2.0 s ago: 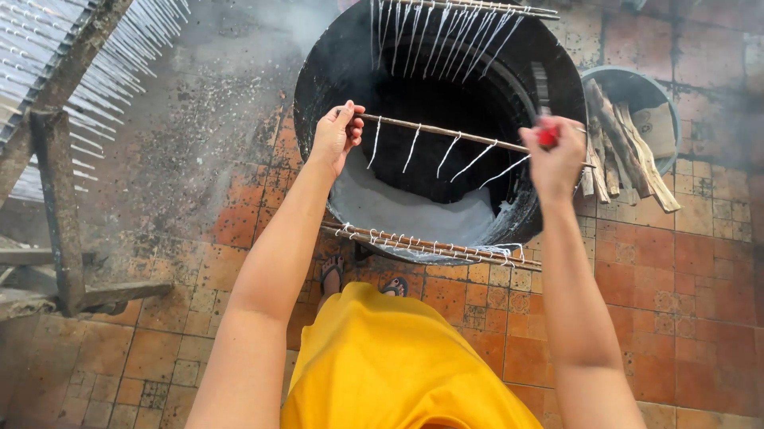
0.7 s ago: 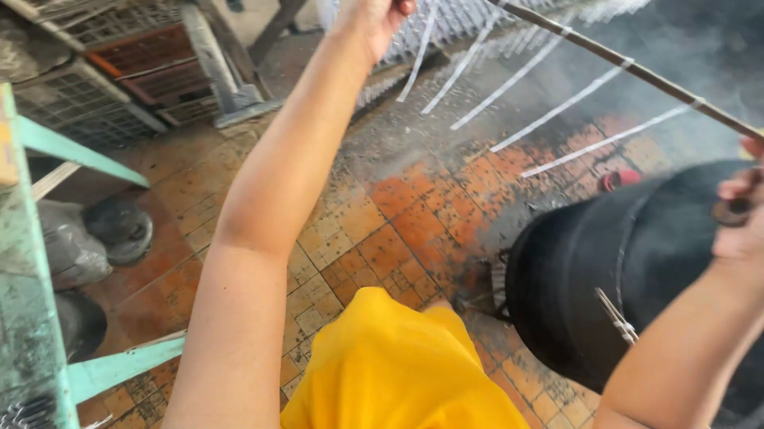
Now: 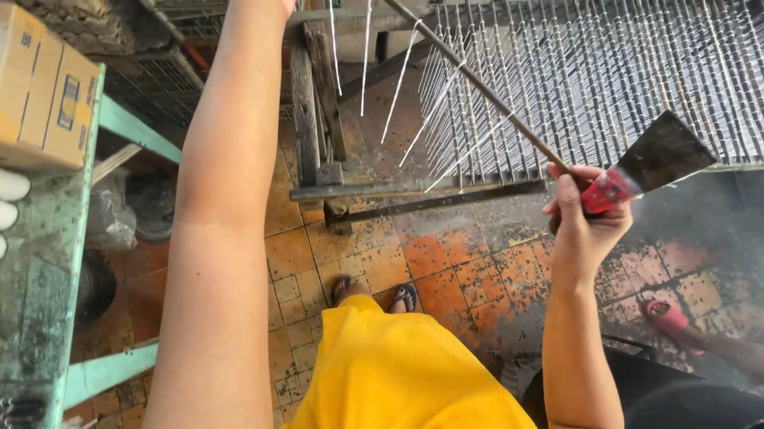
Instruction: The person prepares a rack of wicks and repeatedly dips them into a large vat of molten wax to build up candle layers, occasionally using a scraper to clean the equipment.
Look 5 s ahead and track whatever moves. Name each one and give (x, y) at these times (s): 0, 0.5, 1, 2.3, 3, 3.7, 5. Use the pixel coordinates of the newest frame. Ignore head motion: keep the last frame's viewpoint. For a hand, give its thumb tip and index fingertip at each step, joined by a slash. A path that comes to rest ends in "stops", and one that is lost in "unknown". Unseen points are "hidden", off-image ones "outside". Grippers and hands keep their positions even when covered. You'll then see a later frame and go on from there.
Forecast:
wooden rod with five wicks: (466, 70) (415, 71) (423, 98) (396, 98) (383, 106) (383, 106) hidden
red-handled metal scraper: (635, 172) (487, 168) (446, 177) (412, 172) (495, 286) outside outside
right hand: (563, 175)/(568, 174) (465, 167)/(470, 167) (433, 175)/(440, 176) (401, 170)/(411, 176) (482, 278)/(484, 281) outside outside

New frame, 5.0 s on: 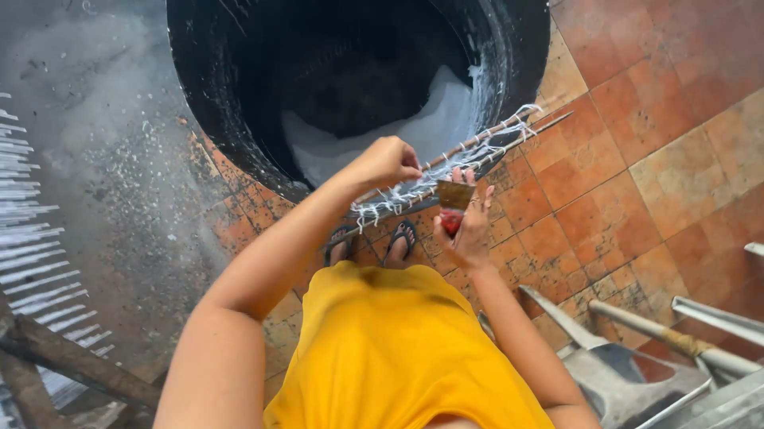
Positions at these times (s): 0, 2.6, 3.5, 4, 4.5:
red-handled metal scraper: (452, 207) (485, 9) outside outside outside
wooden rod with many wicks: (439, 160) hidden (377, 2) (376, 3) outside
right hand: (436, 217)/(448, 178) (467, 33)/(477, 17) outside (450, 1)/outside outside

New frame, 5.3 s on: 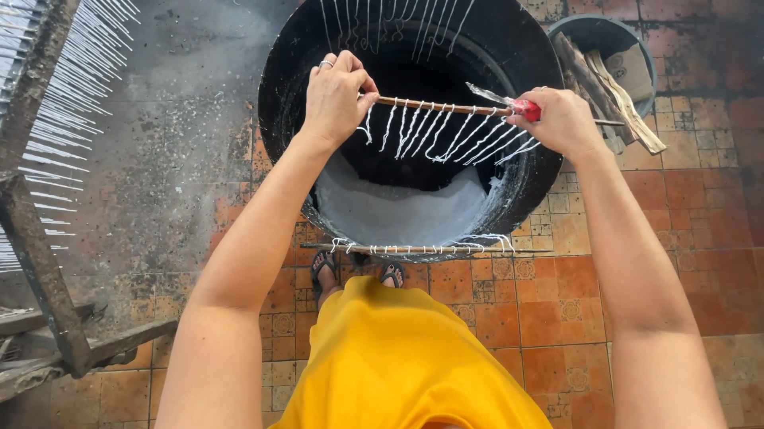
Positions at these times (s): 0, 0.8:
red-handled metal scraper: (506, 102) (477, 85)
wooden rod with many wicks: (458, 108) (451, 93)
left hand: (375, 93)/(369, 93) (391, 95)/(390, 90)
right hand: (509, 118)/(520, 113) (471, 108)/(480, 84)

